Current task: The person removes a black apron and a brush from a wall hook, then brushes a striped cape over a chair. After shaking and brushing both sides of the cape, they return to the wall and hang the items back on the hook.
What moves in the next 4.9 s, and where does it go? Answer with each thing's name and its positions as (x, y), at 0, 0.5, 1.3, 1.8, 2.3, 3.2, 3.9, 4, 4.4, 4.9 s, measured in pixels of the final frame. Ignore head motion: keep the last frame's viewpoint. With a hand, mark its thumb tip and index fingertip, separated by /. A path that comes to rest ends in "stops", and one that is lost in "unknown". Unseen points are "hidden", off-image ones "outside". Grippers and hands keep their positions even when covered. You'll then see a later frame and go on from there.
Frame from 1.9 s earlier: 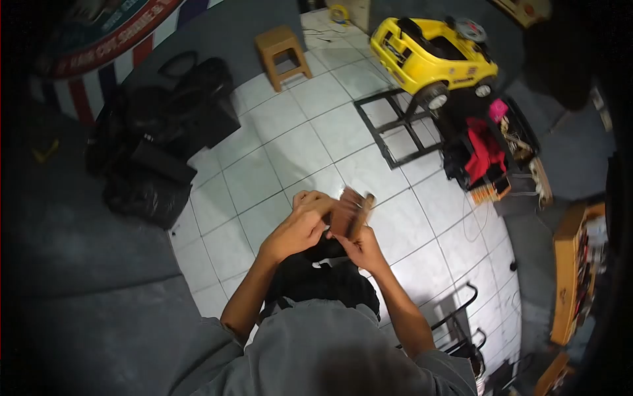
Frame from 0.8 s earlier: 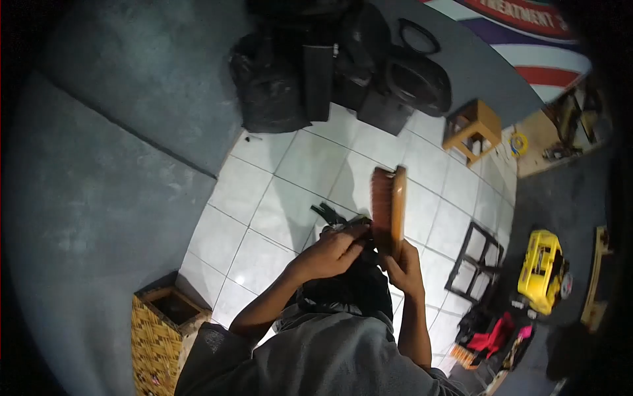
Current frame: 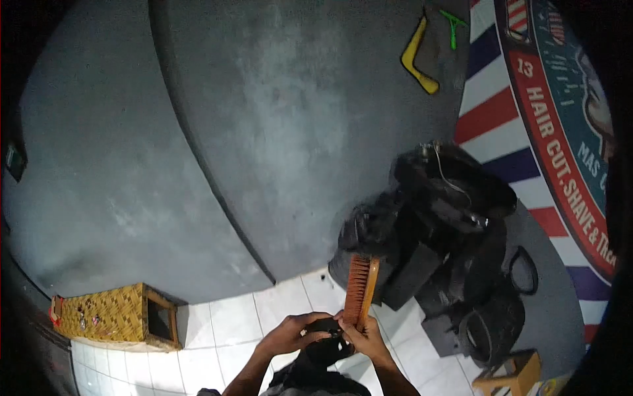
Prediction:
wooden hand brush: (361, 292) (327, 203) outside outside (282, 31) (308, 206) outside outside outside hidden
black apron: (324, 348) (323, 241) (295, 38) (284, 48) (282, 58) (282, 58) hidden hidden hidden hidden
left hand: (328, 336)/(330, 320) (315, 205)/(314, 194) outside outside (260, 24)/(259, 21) (283, 208)/(275, 206) outside outside outside unknown
right hand: (341, 325)/(336, 319) (334, 214)/(337, 202) outside outside (313, 42)/(313, 34) (328, 200)/(327, 196) (259, 381)/(253, 376) outside outside unknown

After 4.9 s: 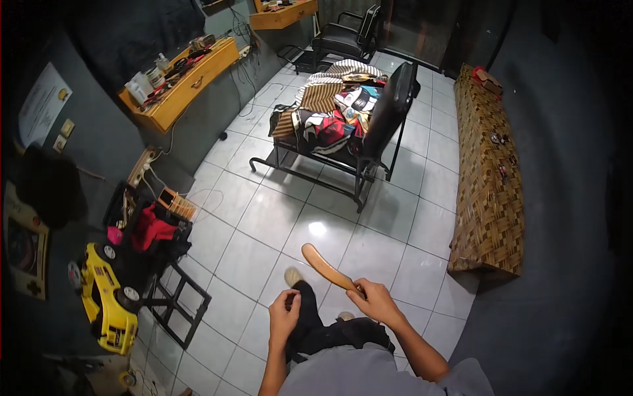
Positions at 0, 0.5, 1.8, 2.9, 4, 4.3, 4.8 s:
wooden hand brush: (327, 270) (311, 132) (383, 72) (353, 86) (344, 170) (356, 284) (316, 321)
brown and gold striped cape: (309, 105) (309, 105) (339, 88) (322, 95) (287, 144) (286, 216) (263, 288)
left hand: (298, 295)/(297, 293) (272, 144)/(272, 143) (338, 135)/(336, 139) (298, 86)/(305, 86) (230, 180)/(247, 185) (235, 280)/(252, 290) (237, 292)/(254, 280)
right hand: (350, 295)/(356, 288) (313, 151)/(321, 153) (372, 78)/(382, 79) (337, 97)/(339, 94) (290, 191)/(295, 191) (310, 298)/(311, 292) (265, 308)/(291, 311)

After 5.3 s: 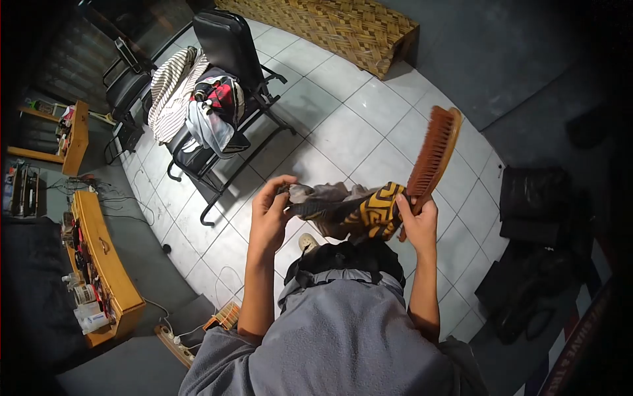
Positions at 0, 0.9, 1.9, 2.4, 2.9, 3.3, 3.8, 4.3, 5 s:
wooden hand brush: (431, 163) (327, 222) (393, 255) (498, 157) (395, 224) (506, 189) (402, 217) (419, 201) (518, 217)
brown and gold striped cape: (348, 210) (344, 242) (325, 229) (348, 191) (341, 182) (346, 199) (345, 205) (354, 190) (349, 199)
left hand: (289, 192)/(293, 177) (341, 257)/(349, 242) (287, 289)/(287, 286) (248, 152)/(224, 126) (282, 262)/(278, 258) (270, 181)/(239, 163) (279, 256)/(278, 255) (289, 220)/(284, 213) (264, 169)/(247, 165)
right hand: (401, 195)/(406, 195) (361, 260)/(354, 244) (397, 285)/(394, 277) (466, 188)/(477, 176) (407, 246)/(405, 241) (472, 185)/(481, 172) (409, 243)/(407, 240) (425, 228)/(430, 212) (472, 195)/(486, 181)

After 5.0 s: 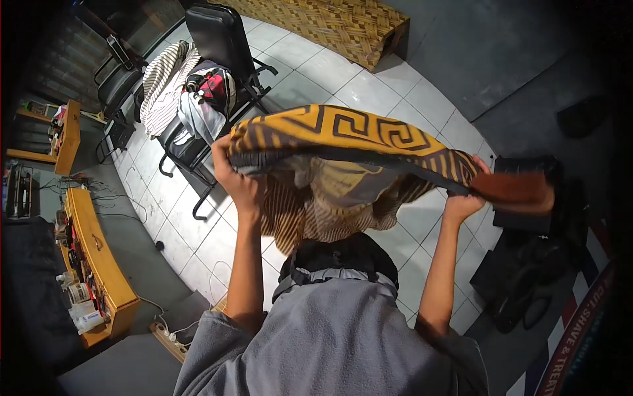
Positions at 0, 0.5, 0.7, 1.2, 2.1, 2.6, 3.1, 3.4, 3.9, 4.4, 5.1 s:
wooden hand brush: (511, 191) (393, 219) (388, 191) (348, 178) (386, 200) (396, 148) (422, 177) (420, 135) (437, 172) (403, 202) (402, 186)
brown and gold striped cape: (341, 173) (333, 198) (326, 199) (341, 229) (451, 127) (443, 130) (427, 135) (465, 128) (459, 157) (474, 117) (478, 118)
left hand: (257, 145)/(240, 141) (284, 258)/(279, 251) (293, 221)/(287, 204) (352, 213)/(360, 214) (431, 95)/(409, 57) (431, 92)/(426, 84) (403, 102)/(401, 94) (455, 107)/(462, 96) (461, 115)/(449, 100) (462, 87)/(449, 65) (470, 87)/(457, 72)
right hand: (464, 171)/(477, 157) (390, 246)/(396, 244) (383, 214)/(386, 215) (354, 220)/(359, 217) (391, 222)/(389, 217) (417, 184)/(415, 172) (425, 198)/(418, 206) (424, 169)/(418, 157) (440, 192)/(428, 197) (401, 243)/(402, 243) (404, 212)/(405, 205)

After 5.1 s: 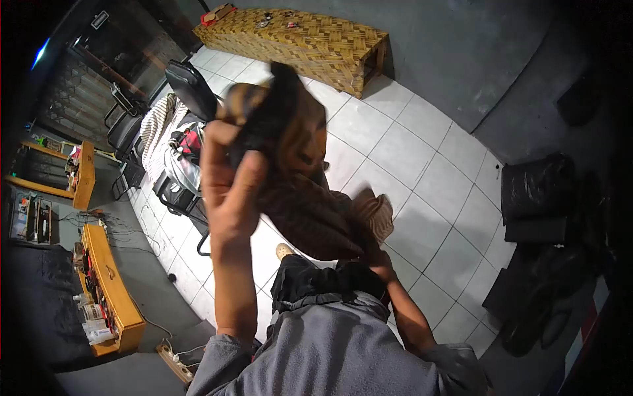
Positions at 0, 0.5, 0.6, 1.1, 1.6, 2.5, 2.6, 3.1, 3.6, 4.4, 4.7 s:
wooden hand brush: (361, 226) (378, 179) (352, 199) (397, 230) (405, 176) (421, 180) (431, 177) (377, 251) (388, 217) (385, 210) (420, 210)
brown and gold striped cape: (297, 178) (344, 195) (340, 190) (310, 195) (315, 197) (339, 219) (340, 210) (287, 195) (320, 200) (347, 230) (351, 202)
left hand: (265, 147)/(246, 137) (349, 192)/(335, 183) (344, 186)/(328, 179) (274, 151)/(264, 156) (283, 160)/(271, 118) (337, 183)/(327, 169) (332, 174)/(328, 161) (233, 158)/(230, 131) (283, 152)/(285, 131) (360, 214)/(372, 195) (321, 168)/(330, 165)
right hand: (363, 254)/(365, 246) (378, 226)/(363, 235) (360, 223)/(351, 230) (402, 246)/(394, 254) (406, 219)/(389, 227) (420, 225)/(407, 228) (415, 227)/(398, 229) (378, 273)/(381, 267) (392, 242)/(381, 247) (408, 251)/(410, 256) (434, 247)/(437, 245)

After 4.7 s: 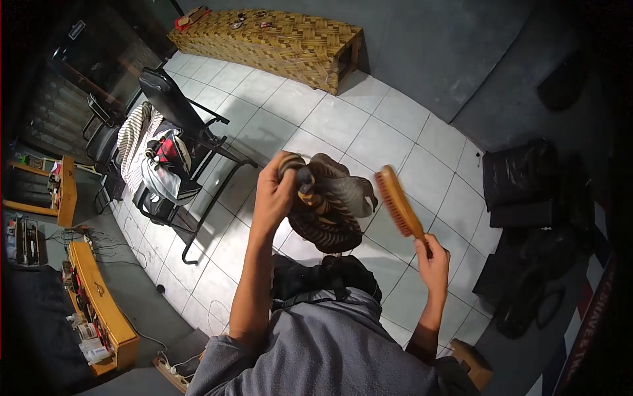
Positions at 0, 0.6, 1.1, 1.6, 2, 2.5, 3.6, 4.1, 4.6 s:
wooden hand brush: (400, 205) (300, 194) (369, 239) (295, 189) (343, 232) (292, 225) (304, 195) (336, 238) (249, 221)
brown and gold striped cape: (326, 203) (300, 213) (302, 221) (268, 202) (226, 216) (185, 181) (234, 240) (221, 262) (196, 237)
left hand: (293, 170)/(302, 166) (265, 190)/(273, 184) (241, 197)/(239, 182) (245, 195)/(253, 183) (164, 208)/(164, 187) (149, 191)/(150, 155) (201, 261)/(206, 255) (156, 287)/(163, 294) (160, 224)/(158, 206)
right hand: (416, 242)/(419, 239) (337, 227)/(333, 218) (374, 251)/(368, 254) (317, 225)/(316, 218) (345, 240)/(344, 247) (308, 242)/(303, 236) (325, 211)/(323, 228) (342, 241)/(351, 244) (284, 244)/(285, 242)

